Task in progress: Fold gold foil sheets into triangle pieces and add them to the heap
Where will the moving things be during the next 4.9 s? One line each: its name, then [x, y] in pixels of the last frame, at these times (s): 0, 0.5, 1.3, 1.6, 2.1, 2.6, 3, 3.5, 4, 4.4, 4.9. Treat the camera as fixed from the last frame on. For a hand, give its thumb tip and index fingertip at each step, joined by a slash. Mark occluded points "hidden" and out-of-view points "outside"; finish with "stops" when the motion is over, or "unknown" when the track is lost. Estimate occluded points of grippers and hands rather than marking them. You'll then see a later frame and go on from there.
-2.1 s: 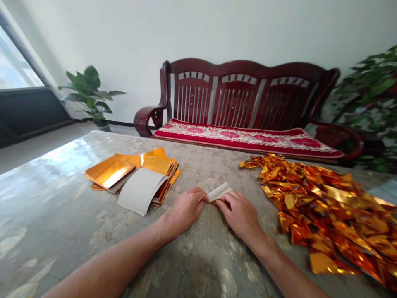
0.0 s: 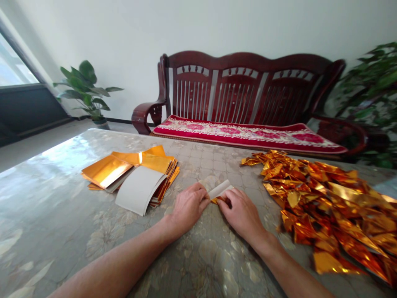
folded gold foil sheet: [218, 191] [218, 191] [218, 192] [218, 192] [219, 192] [219, 193] [221, 192] [220, 195] [221, 197] [223, 199] [224, 200]
left hand: [209, 199]/[207, 203] [209, 198]/[206, 203] [208, 198]/[205, 201] [209, 199]/[205, 201] [213, 208]/[217, 204] [212, 211]/[216, 210] [218, 216]/[226, 216] [218, 224]/[225, 220] [221, 209]/[225, 204] [221, 210]/[226, 202] [225, 212]/[226, 206]
right hand: [221, 198]/[225, 205] [221, 198]/[224, 204] [221, 198]/[224, 203] [222, 198]/[225, 198] [222, 197]/[223, 201] [225, 198]/[225, 200] [226, 198]/[226, 201] [226, 199]/[224, 197] [226, 198]/[223, 201] [235, 193]/[230, 186] [229, 193]/[228, 187]

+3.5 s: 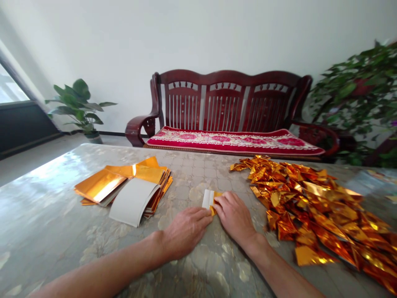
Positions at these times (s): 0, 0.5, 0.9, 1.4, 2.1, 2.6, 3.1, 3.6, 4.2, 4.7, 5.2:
folded gold foil sheet: [211, 200] [212, 203] [214, 204] [215, 205] [215, 208] [215, 212] stops
left hand: [209, 228]/[216, 224] [213, 214]/[216, 208] [213, 215]/[217, 207] [216, 217]/[217, 211] [215, 220]/[218, 207] [214, 220]/[216, 207] [214, 219]/[216, 206] [215, 220]/[215, 206] [214, 220]/[215, 208] stops
right hand: [217, 204]/[215, 202] [217, 203]/[214, 206] [224, 198]/[220, 192] [220, 198]/[219, 192] [220, 200]/[217, 199] [220, 202]/[213, 197] [219, 203]/[212, 201] [217, 203]/[212, 203] [217, 205]/[213, 205] stops

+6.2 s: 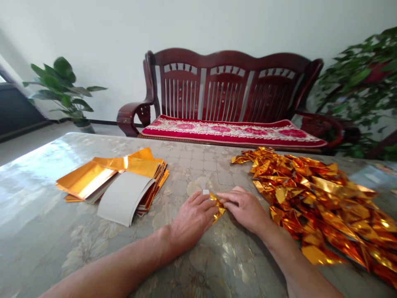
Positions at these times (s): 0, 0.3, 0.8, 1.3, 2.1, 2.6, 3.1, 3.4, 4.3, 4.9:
folded gold foil sheet: [216, 206] [217, 207] [216, 206] [211, 200] [210, 196] [204, 194] [202, 191] [210, 191] [212, 198] [210, 185]
left hand: [218, 218]/[222, 213] [216, 218]/[220, 213] [216, 219]/[223, 213] [206, 211]/[212, 211] [208, 212]/[210, 209] [204, 206]/[204, 209] [201, 198]/[200, 205] [201, 196]/[206, 196] [205, 200]/[210, 200] [197, 189]/[208, 184]
right hand: [225, 201]/[214, 197] [227, 203]/[222, 203] [234, 202]/[221, 208] [222, 210]/[216, 217] [235, 197]/[223, 196] [216, 196]/[216, 198] [214, 191]/[214, 193] [215, 191]/[215, 189] [216, 191]/[217, 196] [205, 196]/[205, 187]

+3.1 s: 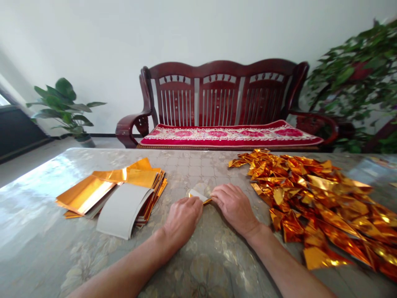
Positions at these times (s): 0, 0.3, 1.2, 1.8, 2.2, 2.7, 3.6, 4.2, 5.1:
folded gold foil sheet: [201, 198] [208, 197] [209, 204] [207, 190] [214, 190] [214, 201] [216, 207] stops
left hand: [200, 205]/[199, 211] [199, 202]/[204, 202] [203, 206]/[209, 206] [194, 196]/[205, 190] [204, 209]/[218, 196] [207, 205]/[214, 204] [211, 209]/[209, 212] [208, 206]/[208, 203] [207, 210]/[206, 210]
right hand: [213, 197]/[212, 198] [213, 197]/[212, 194] [213, 197]/[214, 201] [202, 202]/[203, 193] [213, 196]/[210, 190] [211, 201]/[212, 204] [223, 205]/[223, 204] [223, 203]/[221, 205] [227, 206]/[221, 209]

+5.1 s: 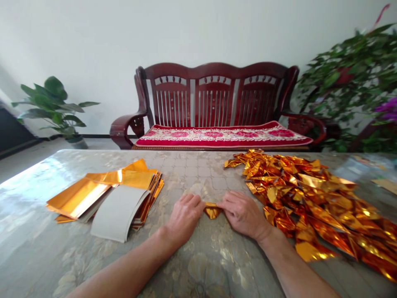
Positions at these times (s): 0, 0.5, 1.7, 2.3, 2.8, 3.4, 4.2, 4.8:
left hand: [203, 209]/[203, 210] [204, 204]/[201, 209] [201, 206]/[200, 203] [201, 202]/[206, 204] [204, 203]/[206, 206] [201, 205]/[207, 205] [198, 200]/[200, 204] [203, 204]/[205, 206]
right hand: [223, 205]/[218, 209] [220, 203]/[218, 205] [211, 212]/[205, 210] [214, 205]/[210, 208] [215, 206]/[210, 209] [214, 206]/[211, 211] [216, 204]/[215, 208] [213, 205]/[212, 204]

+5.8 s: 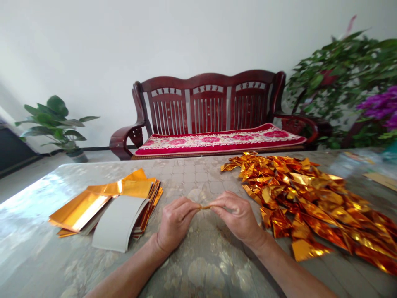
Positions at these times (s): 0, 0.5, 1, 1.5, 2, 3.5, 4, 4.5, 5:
folded gold foil sheet: [204, 207] [206, 204] [204, 202] [206, 219] [207, 225] [201, 211] [201, 206] stops
left hand: [197, 208]/[201, 209] [195, 206]/[195, 211] [201, 214]/[202, 218] [199, 202]/[199, 192] [202, 206]/[201, 211] [196, 200]/[192, 206] [195, 201]/[196, 204] stops
right hand: [212, 205]/[208, 207] [218, 196]/[214, 199] [206, 199]/[206, 210] [205, 209]/[212, 222] [202, 212]/[208, 226] [209, 207]/[208, 210] [211, 205]/[207, 205] [213, 203]/[209, 194] [216, 199]/[209, 197]

